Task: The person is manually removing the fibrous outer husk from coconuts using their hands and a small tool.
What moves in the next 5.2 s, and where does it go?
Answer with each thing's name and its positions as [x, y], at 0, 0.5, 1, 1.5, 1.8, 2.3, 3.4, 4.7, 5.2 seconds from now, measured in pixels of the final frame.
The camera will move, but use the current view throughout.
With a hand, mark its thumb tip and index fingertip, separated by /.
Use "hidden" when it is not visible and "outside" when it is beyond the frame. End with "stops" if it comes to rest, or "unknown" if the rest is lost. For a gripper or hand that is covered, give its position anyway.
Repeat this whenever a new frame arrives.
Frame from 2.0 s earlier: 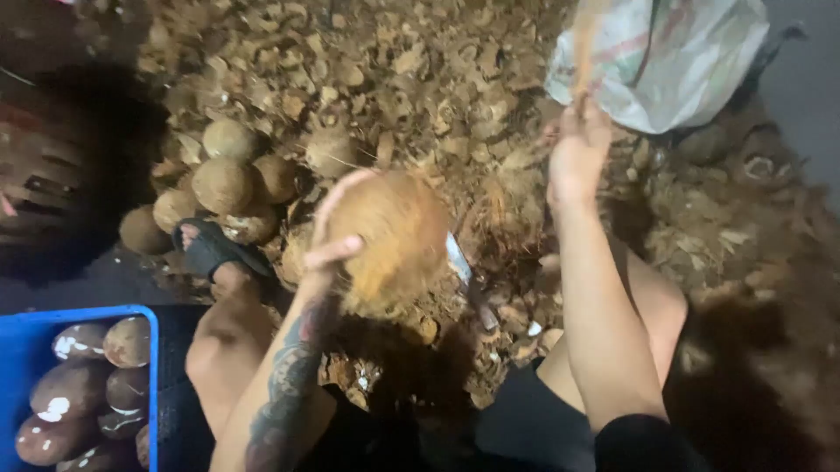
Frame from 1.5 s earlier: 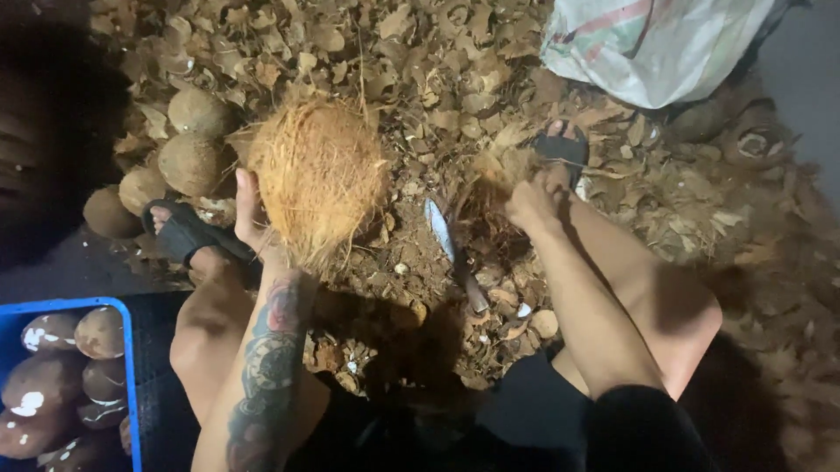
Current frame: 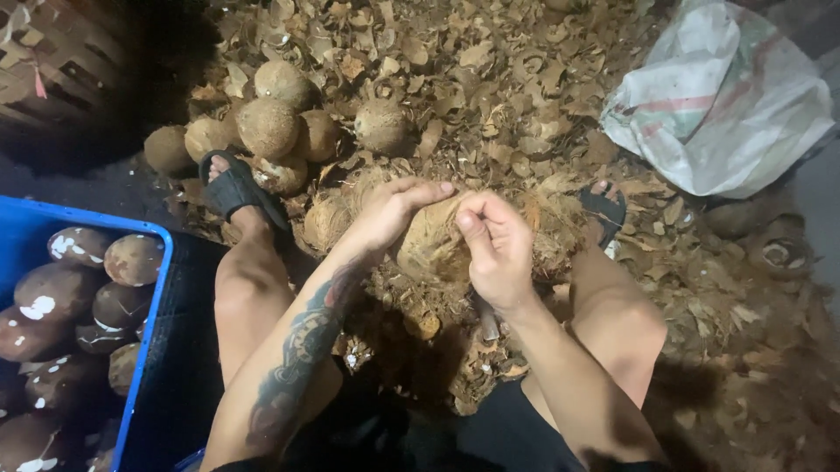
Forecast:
brown fibrous coconut: [437, 239] [453, 238] [448, 236] [461, 228] [467, 247] [456, 259] [383, 144] [445, 220] [456, 212]
thin strip of husk fiber: hidden [484, 237] [509, 196] [568, 204] [597, 204] [544, 200] hidden hidden hidden
left hand: [454, 183]/[443, 190] [465, 192]/[464, 186] [450, 181]/[458, 178] [463, 195]/[484, 175] [472, 239]/[490, 186] [458, 254]/[460, 177] [320, 134]/[365, 110] [464, 222]/[428, 165] [457, 214]/[438, 158]
right hand: [460, 208]/[457, 231] [544, 160]/[537, 189] [506, 195]/[490, 219] [510, 206]/[493, 169] [574, 168]/[542, 173] [483, 210]/[475, 209] [480, 204]/[509, 158] [490, 191]/[492, 190] [481, 182]/[493, 167]

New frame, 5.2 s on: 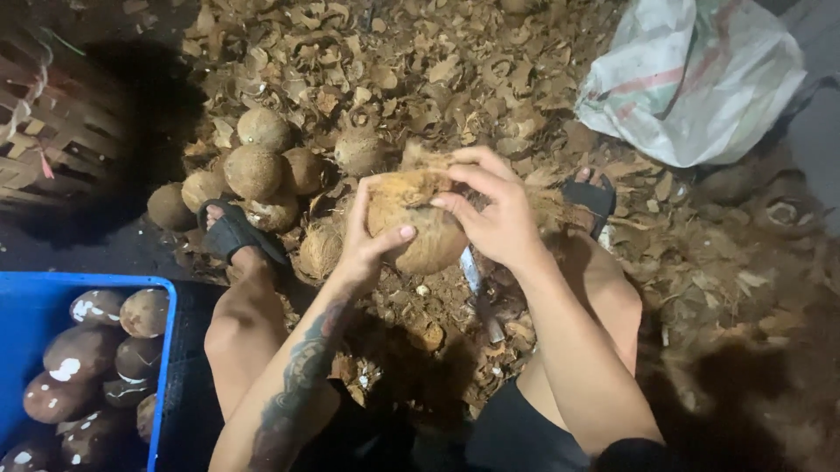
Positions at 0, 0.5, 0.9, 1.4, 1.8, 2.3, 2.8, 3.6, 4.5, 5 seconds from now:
brown fibrous coconut: [416, 223] [430, 231] [427, 231] [441, 253] [426, 240] [436, 220] [410, 229] [346, 200] [388, 214] [389, 211]
tuft of husk fiber: hidden [447, 177] [446, 127] [482, 155] [462, 129] [492, 125] [700, 101] [537, 194] [541, 201] [544, 207]
left hand: [416, 225]/[396, 175] [444, 249]/[423, 185] [436, 246]/[418, 176] [451, 305]/[446, 215] [400, 264]/[393, 164] [446, 236]/[433, 193] [384, 223]/[387, 174] [311, 193]/[314, 150] [358, 202]/[385, 174] [351, 205]/[361, 161]
right hand: [431, 192]/[440, 176] [457, 180]/[449, 188] [429, 214]/[429, 162] [494, 151]/[480, 168] [463, 185]/[466, 189] [527, 165]/[526, 161] [695, 142]/[684, 142] [515, 222]/[529, 222] [503, 180]/[498, 176] [475, 185]/[479, 188]

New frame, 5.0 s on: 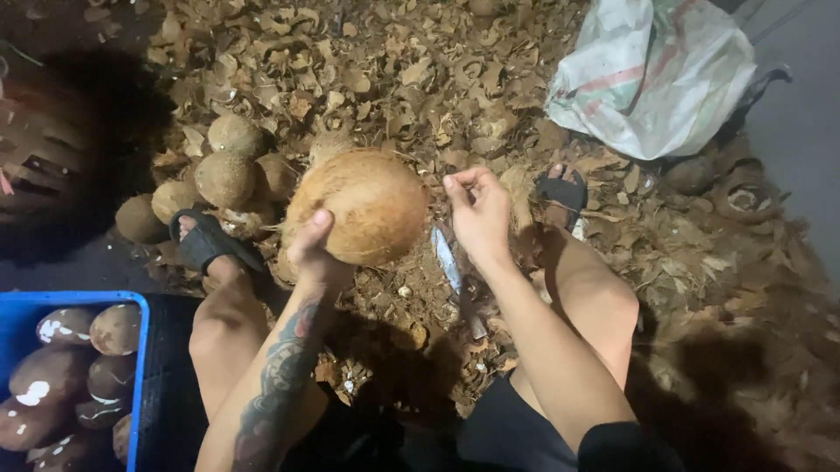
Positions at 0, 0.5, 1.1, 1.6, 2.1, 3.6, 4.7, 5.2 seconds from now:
brown fibrous coconut: [360, 207] [349, 206] [343, 197] [404, 197] [397, 212] [420, 244] [391, 274] [393, 280]
left hand: [321, 202]/[331, 159] [288, 200]/[312, 156] [327, 184]/[321, 152] [422, 248]/[383, 147] [417, 239]/[382, 167] [422, 238]/[411, 180] [417, 269]/[408, 227] [409, 259]/[409, 230]
right hand: [446, 180]/[450, 183] [463, 174]/[463, 173] [431, 176]/[432, 150] [450, 185]/[438, 177] [414, 174]/[424, 154] [415, 196]/[422, 186] [431, 222]/[412, 214] [424, 198]/[414, 190]

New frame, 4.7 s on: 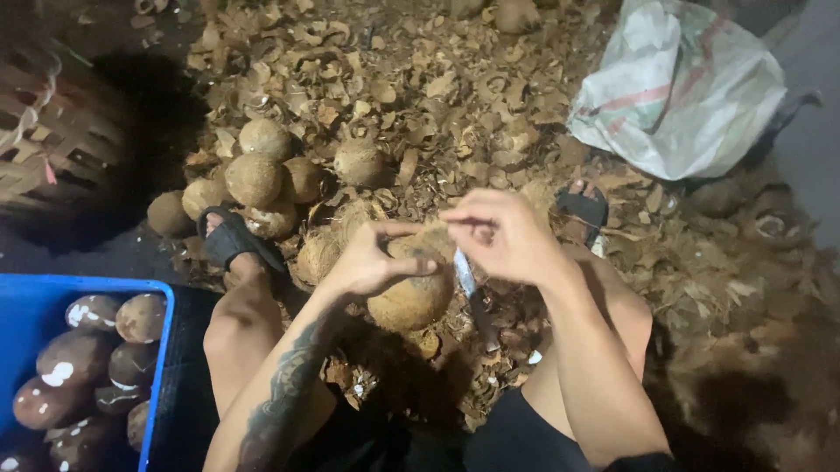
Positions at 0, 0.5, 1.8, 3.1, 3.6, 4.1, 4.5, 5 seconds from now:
brown fibrous coconut: [411, 279] [412, 286] [434, 268] [420, 237] [418, 248] [385, 243] [380, 245] [403, 250]
tuft of husk fiber: hidden hidden hidden [435, 185] [453, 163] [556, 163] [533, 210] [536, 212]
left hand: [438, 275]/[429, 234] [430, 265]/[430, 237] [428, 251]/[432, 219] [405, 203]/[408, 212] [386, 201]/[393, 214] [337, 207]/[346, 219] [343, 200]/[349, 213] [340, 196]/[353, 209]
right hand: [454, 230]/[435, 221] [447, 207]/[437, 198] [442, 248]/[440, 224] [453, 165]/[445, 157] [446, 178]/[435, 186] [538, 174]/[547, 173] [539, 241]/[554, 233] [439, 214]/[407, 217]

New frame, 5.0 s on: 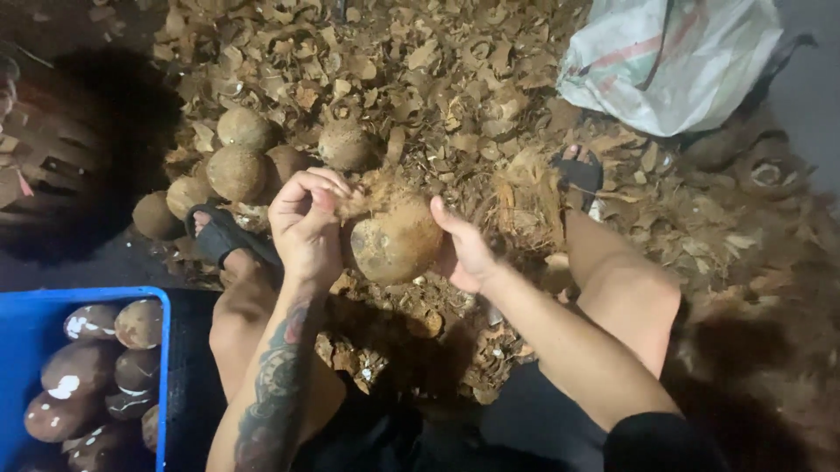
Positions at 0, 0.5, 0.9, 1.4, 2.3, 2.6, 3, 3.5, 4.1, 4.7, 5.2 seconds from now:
brown fibrous coconut: [392, 235] [403, 182] [380, 187] [387, 214] [416, 233] [421, 228] [415, 233] [381, 210] [386, 223] [382, 207] [381, 204]
long strip of husk fiber: hidden hidden hidden [425, 187] [487, 139] [500, 112] [548, 112] [436, 69] [453, 79] [452, 79] [381, 171]
left hand: [319, 185]/[335, 197] [410, 233]/[361, 130] [401, 224]/[350, 135] [400, 261]/[384, 156] [426, 238]/[426, 185] [417, 244]/[421, 172] [389, 253]/[394, 168] [357, 209]/[368, 147] [361, 236]/[368, 158] [361, 221]/[367, 145] [358, 190]/[347, 151]
right hand: [427, 194]/[395, 200] [461, 145]/[413, 152] [400, 200]/[419, 124] [415, 200]/[409, 182] [465, 148]/[438, 176] [459, 146]/[450, 149] [490, 139]/[475, 158] [464, 146]/[475, 88] [447, 150]/[447, 152] [436, 152]/[437, 153] [389, 207]/[392, 198]

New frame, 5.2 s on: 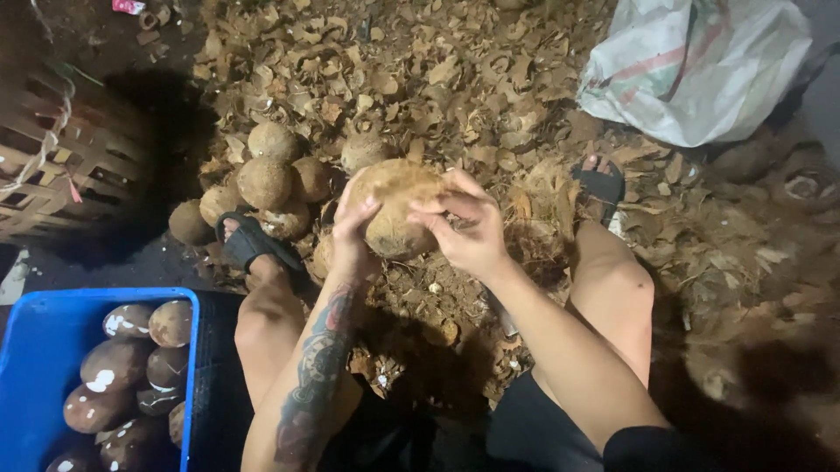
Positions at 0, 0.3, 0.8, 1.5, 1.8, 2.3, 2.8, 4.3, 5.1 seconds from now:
brown fibrous coconut: [400, 212] [401, 213] [404, 218] [395, 206] [392, 208] [377, 196] [371, 204] [414, 213] [407, 221]
long strip of husk fiber: [400, 181] [444, 117] [417, 136] [441, 114] [451, 109] [435, 117] [436, 112] [503, 109] [394, 147]
left hand: [379, 199]/[369, 162] [394, 205]/[380, 167] [405, 205]/[387, 170] [371, 191]/[372, 168] [371, 192]/[367, 163] [310, 188]/[353, 162] [308, 200]/[349, 176] [381, 218]/[395, 158] [395, 226]/[397, 165]
right hand: [408, 215]/[411, 206] [439, 179]/[439, 181] [421, 201]/[428, 202] [436, 186]/[437, 186] [417, 195]/[421, 179] [426, 173]/[414, 176] [431, 177]/[415, 158] [502, 163]/[499, 180] [446, 176]/[445, 192]

